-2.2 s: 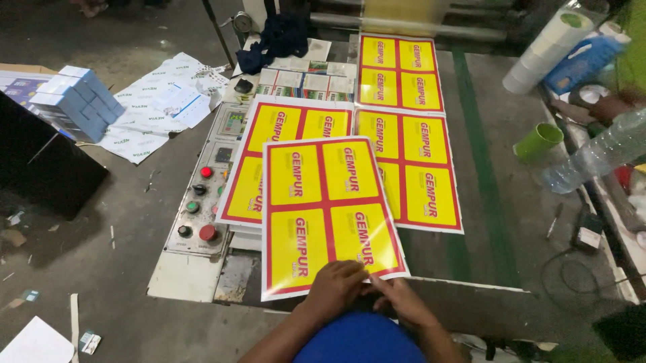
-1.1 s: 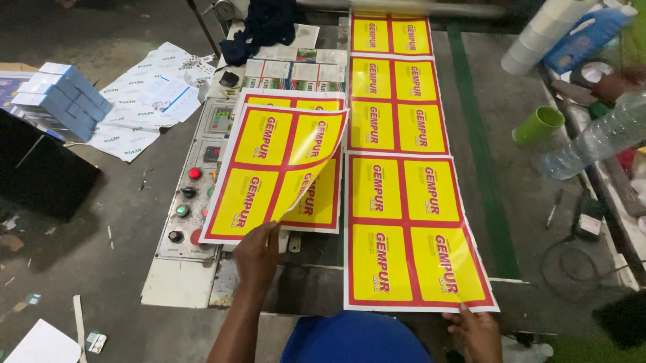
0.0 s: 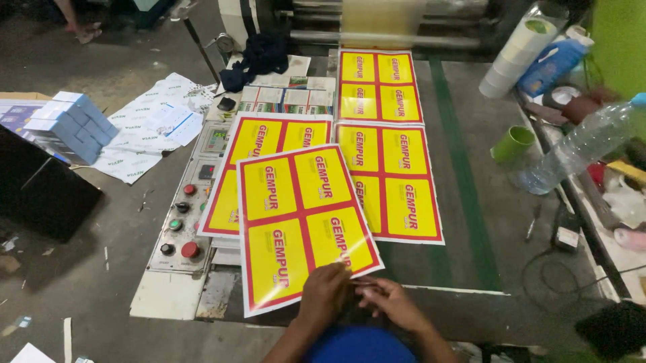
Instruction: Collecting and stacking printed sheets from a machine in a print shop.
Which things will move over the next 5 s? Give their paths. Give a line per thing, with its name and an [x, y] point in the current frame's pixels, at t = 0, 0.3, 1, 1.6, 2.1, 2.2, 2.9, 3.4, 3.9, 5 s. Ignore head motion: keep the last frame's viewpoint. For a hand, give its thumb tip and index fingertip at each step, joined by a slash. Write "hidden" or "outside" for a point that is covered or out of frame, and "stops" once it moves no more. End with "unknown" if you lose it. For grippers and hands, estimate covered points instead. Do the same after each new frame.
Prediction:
yellow and red GEMPUR sheet: [303, 219] [333, 222] [405, 227] [394, 210] [382, 178] stops
yellow and red GEMPUR sheet: [268, 151] [268, 151] [297, 174] [296, 171] [265, 170] [265, 170] [340, 204] [387, 218] [375, 191] [336, 57]
yellow and red GEMPUR sheet: hidden hidden hidden hidden hidden hidden [263, 171] [266, 173] [269, 171] [335, 208]
left hand: [346, 283]/[347, 270] [368, 297]/[367, 282] [302, 252]/[292, 232] [288, 234]/[283, 232] [287, 238]/[284, 232] [304, 247]/[303, 237] [305, 240]/[302, 227] [283, 246]/[284, 236] [275, 217]/[271, 215] [314, 258]/[312, 248]
right hand: [368, 292]/[361, 281] [388, 280]/[382, 276] [459, 291]/[456, 285] [437, 279]/[433, 276] [422, 265]/[422, 261] [402, 273]/[398, 270] [416, 286]/[416, 283] [451, 308]/[451, 304] [433, 277]/[430, 277] [405, 281]/[402, 277]

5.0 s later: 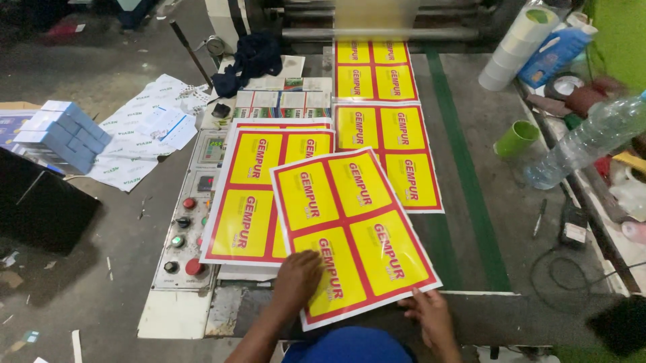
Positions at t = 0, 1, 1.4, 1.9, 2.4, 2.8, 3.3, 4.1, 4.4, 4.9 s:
yellow and red GEMPUR sheet: [348, 230] [391, 224] [354, 81] stops
yellow and red GEMPUR sheet: [264, 190] [280, 190] [281, 194] [329, 230] [394, 229] [412, 243] [389, 226] [377, 177] stops
yellow and red GEMPUR sheet: hidden hidden hidden [256, 171] [274, 179] [273, 184] [271, 185] [297, 243] [312, 253] [388, 244]
yellow and red GEMPUR sheet: hidden hidden hidden hidden hidden hidden hidden [258, 166] [258, 166] [272, 185]
left hand: [323, 271]/[320, 260] [288, 239]/[286, 235] [296, 247]/[293, 244] [375, 305]/[370, 290] [308, 247]/[294, 224] [294, 251]/[294, 243] [284, 234]/[281, 232] [360, 299]/[356, 292] [362, 306]/[358, 294] [310, 268]/[296, 239]
right hand: [416, 289]/[412, 284] [447, 302]/[444, 298] [448, 283]/[447, 277] [382, 289]/[376, 288] [449, 299]/[445, 297] [467, 318]/[466, 317] [436, 297]/[433, 293] [379, 298]/[369, 287] [395, 294]/[390, 290] [460, 306]/[457, 304]

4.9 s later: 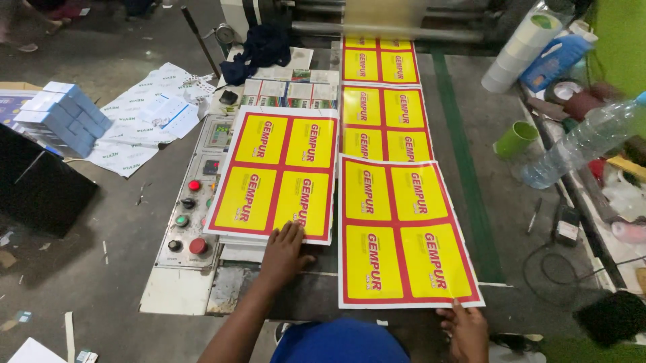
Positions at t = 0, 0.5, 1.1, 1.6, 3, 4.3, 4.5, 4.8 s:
yellow and red GEMPUR sheet: [400, 227] [392, 227] [376, 46] stops
yellow and red GEMPUR sheet: [280, 171] [276, 171] [276, 183] [314, 216] [395, 207] [376, 92] stops
yellow and red GEMPUR sheet: hidden hidden hidden [250, 165] [283, 182] [385, 203] [405, 213] [399, 221]
left hand: [312, 257]/[300, 227] [288, 227]/[285, 223] [309, 244]/[307, 238] [367, 295]/[356, 288] [290, 226]/[286, 224] [328, 262]/[325, 249] [318, 271]/[308, 239] [298, 253]/[298, 242]
right hand: [456, 300]/[453, 297] [448, 304]/[445, 299] [435, 278]/[435, 272] [373, 281]/[367, 275] [441, 284]/[437, 286] [415, 274]/[415, 267] [432, 285]/[429, 282] [440, 292]/[441, 296]

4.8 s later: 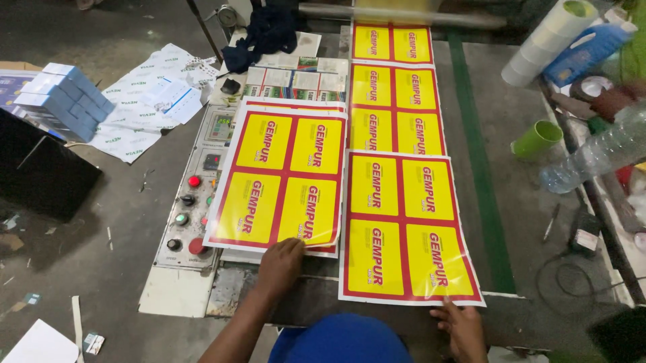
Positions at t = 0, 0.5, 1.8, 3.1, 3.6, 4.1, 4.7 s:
yellow and red GEMPUR sheet: [406, 224] [400, 220] [395, 57] stops
yellow and red GEMPUR sheet: [283, 176] [282, 177] [333, 229] [420, 206] [403, 161] [386, 115] [386, 115]
yellow and red GEMPUR sheet: hidden hidden [260, 208] [278, 193] [264, 201] [258, 186] [313, 210]
yellow and red GEMPUR sheet: hidden hidden hidden hidden [328, 206] [301, 209] [301, 209]
left hand: [300, 254]/[301, 243] [295, 239]/[292, 235] [376, 298]/[375, 284] [293, 262]/[299, 240] [283, 266]/[282, 243] [257, 223]/[256, 226] [378, 268]/[375, 246]
right hand: [445, 297]/[447, 300] [440, 290]/[439, 288] [398, 279]/[393, 273] [451, 252]/[446, 246] [426, 207]/[422, 203] [409, 242]/[406, 233] [367, 269]/[366, 268]

